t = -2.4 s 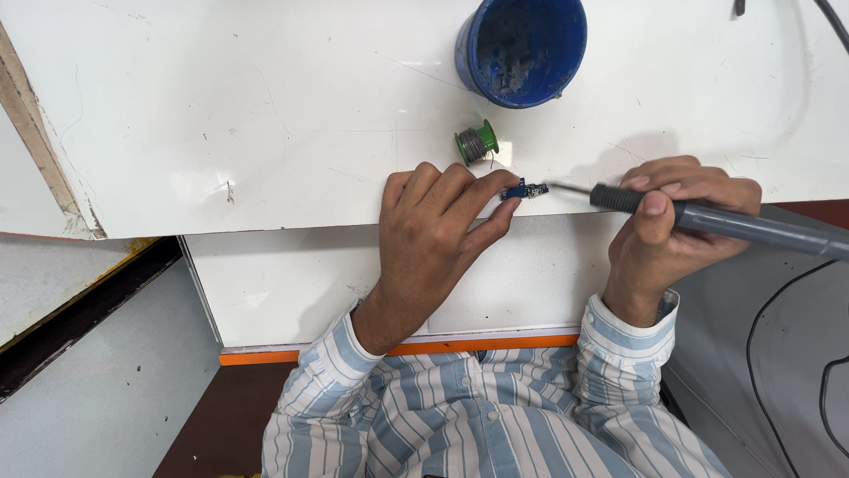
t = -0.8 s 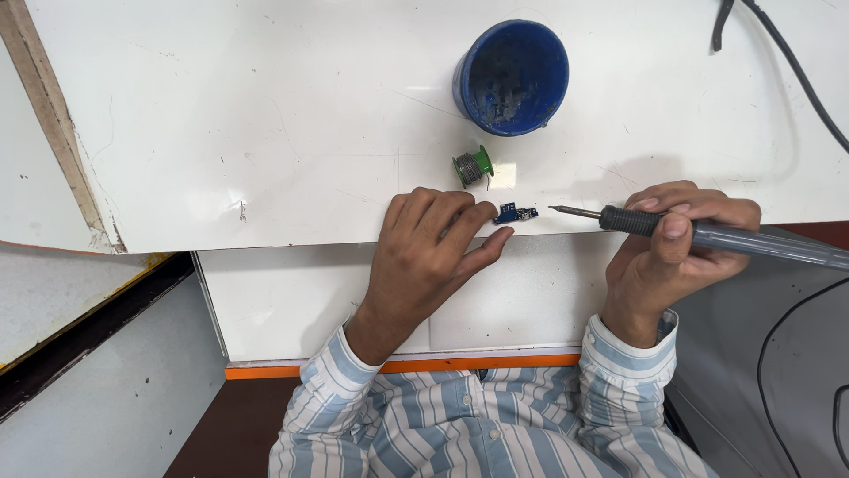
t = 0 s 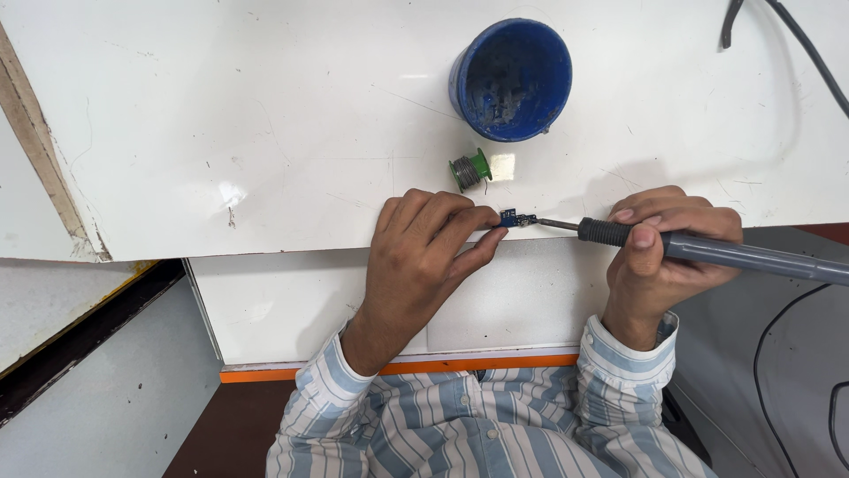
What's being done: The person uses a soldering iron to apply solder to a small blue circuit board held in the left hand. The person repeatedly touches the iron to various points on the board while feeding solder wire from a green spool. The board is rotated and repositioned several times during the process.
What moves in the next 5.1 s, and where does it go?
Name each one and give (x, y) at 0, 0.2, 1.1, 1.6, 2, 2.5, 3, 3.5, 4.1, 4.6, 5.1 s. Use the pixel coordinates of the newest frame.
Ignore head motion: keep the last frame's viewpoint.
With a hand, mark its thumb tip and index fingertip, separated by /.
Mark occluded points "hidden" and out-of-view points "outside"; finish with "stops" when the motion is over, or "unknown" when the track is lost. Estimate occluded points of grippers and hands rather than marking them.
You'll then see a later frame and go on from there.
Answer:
grey soldering iron: (703, 250) (703, 251) (698, 251) (701, 251) (697, 250) (697, 249) (695, 249) (693, 249) (694, 249) (707, 243) (739, 225)
right hand: (645, 222)/(670, 221) (641, 222)/(668, 220) (642, 226)/(669, 224) (644, 224)/(671, 222) (643, 225)/(669, 223) (641, 225)/(669, 221) (636, 225)/(666, 218) (634, 225)/(662, 221) (631, 226)/(654, 222) (683, 240)/(688, 225) (702, 230)/(715, 206)

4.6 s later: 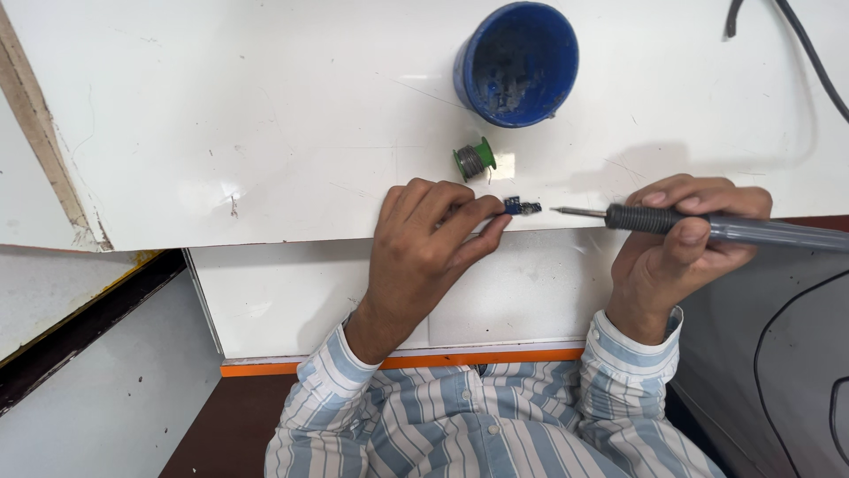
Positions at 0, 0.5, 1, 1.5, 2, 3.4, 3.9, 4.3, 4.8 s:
grey soldering iron: (714, 227) (746, 210) (762, 206) (773, 204) (782, 205) (788, 217) (776, 218) (748, 225) (738, 226)
left hand: (505, 227)/(491, 209) (505, 230)/(494, 206) (447, 195)/(462, 185) (494, 192)/(456, 128) (536, 172)/(492, 130) (546, 239)/(558, 216) (506, 262)/(508, 242) (500, 254)/(509, 238) (505, 237)/(510, 221)
right hand: (690, 223)/(694, 211) (709, 214)/(721, 192) (728, 208)/(731, 191) (740, 206)/(738, 187) (745, 205)/(746, 187) (754, 215)/(753, 193) (736, 213)/(737, 200) (710, 222)/(720, 208) (723, 226)/(711, 214)

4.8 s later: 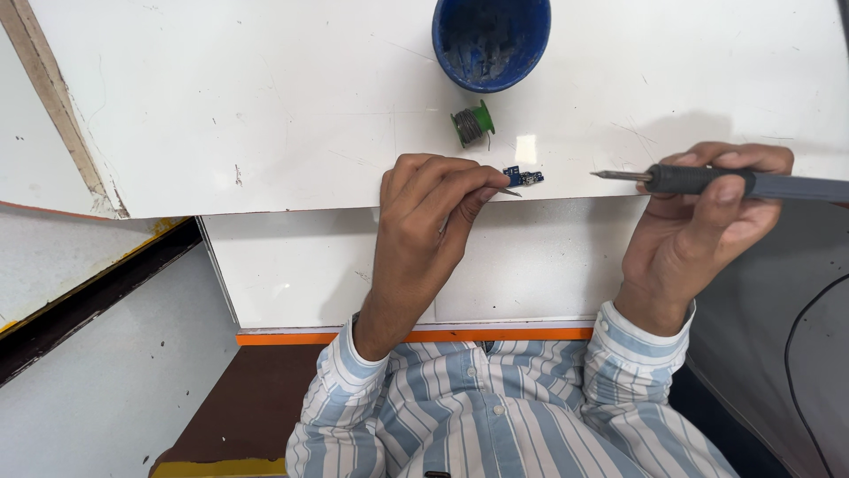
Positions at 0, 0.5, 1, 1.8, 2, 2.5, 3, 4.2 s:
grey soldering iron: (743, 183) (746, 184) (718, 187) (702, 188) (702, 188) (706, 186) (698, 205) (674, 224)
small blue circuit board: (523, 177) (523, 177) (523, 177) (523, 177) (523, 177) (529, 172) (527, 166) (506, 156)
small metal blade: (508, 193) (520, 176) (516, 174) (514, 170) (515, 171) hidden hidden (502, 154)
left hand: (496, 196)/(500, 178) (512, 179)/(521, 158) (511, 174)/(517, 153) (507, 168)/(512, 145) (509, 167)/(511, 144) (523, 167)/(520, 145) (521, 162)/(518, 140) (492, 149)/(494, 130)
right hand: (724, 183)/(717, 174) (724, 185)/(715, 173) (678, 172)/(679, 177) (638, 158)/(656, 173) (637, 159)/(655, 174) (640, 156)/(660, 169) (630, 175)/(655, 185) (607, 193)/(642, 191)

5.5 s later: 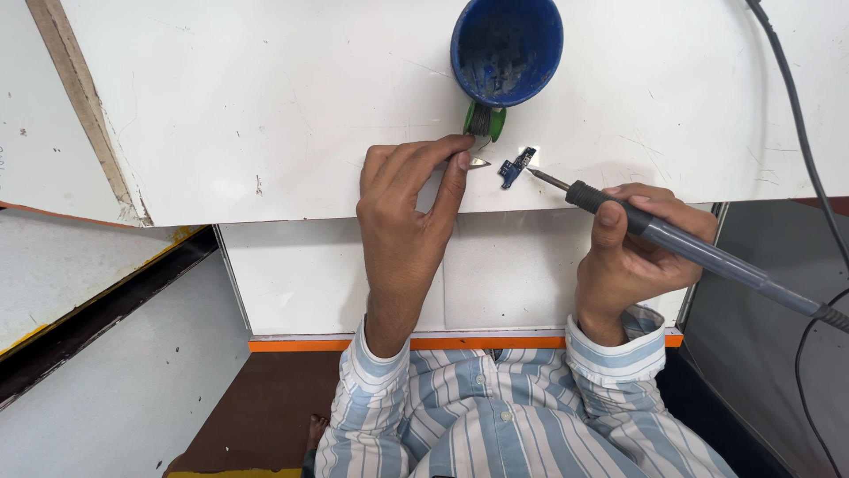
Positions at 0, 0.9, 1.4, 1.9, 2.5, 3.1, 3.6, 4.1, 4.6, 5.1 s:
grey soldering iron: (683, 242) (685, 236) (703, 229) (712, 236) (676, 238) (701, 237) (774, 256) outside outside outside
left hand: (467, 160)/(464, 146) (464, 160)/(462, 143) (466, 179)/(462, 161) (512, 213)/(488, 180) (523, 203)/(509, 179) (523, 205)/(514, 177) (393, 237)/(395, 224) outside outside outside
right hand: (611, 202)/(650, 204) (624, 207)/(656, 208) (660, 212)/(682, 202) (652, 219)/(679, 212) (614, 211)/(650, 212) (648, 217)/(669, 214) (740, 287)/(728, 247) unknown

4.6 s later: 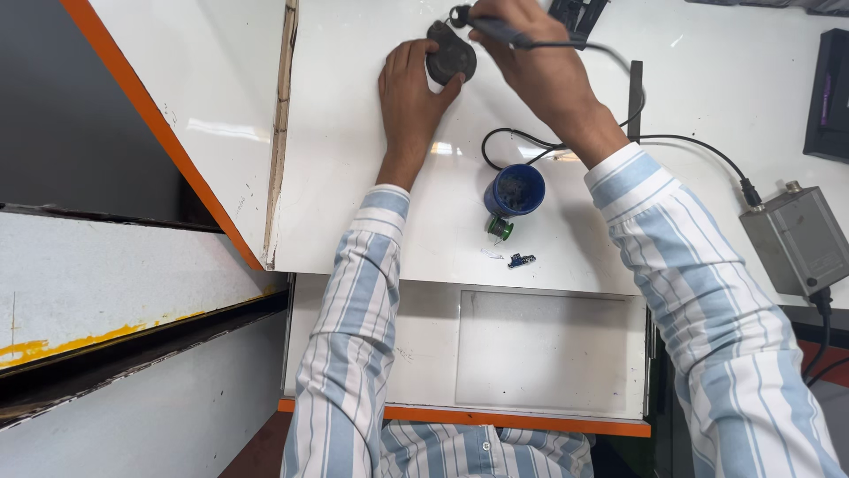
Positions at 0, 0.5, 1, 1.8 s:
grey soldering iron: (501, 29) (478, 67) (478, 86) (484, 107)
round black soldering iron stand: (451, 58) (452, 86) (451, 87) (456, 100)
left hand: (468, 67)/(439, 30) (466, 98)/(436, 63) (468, 99)/(434, 64) (470, 87)/(433, 66)
right hand: (473, 37)/(481, 17) (466, 76)/(467, 52) (454, 86)/(456, 53) (568, 196)/(563, 162)

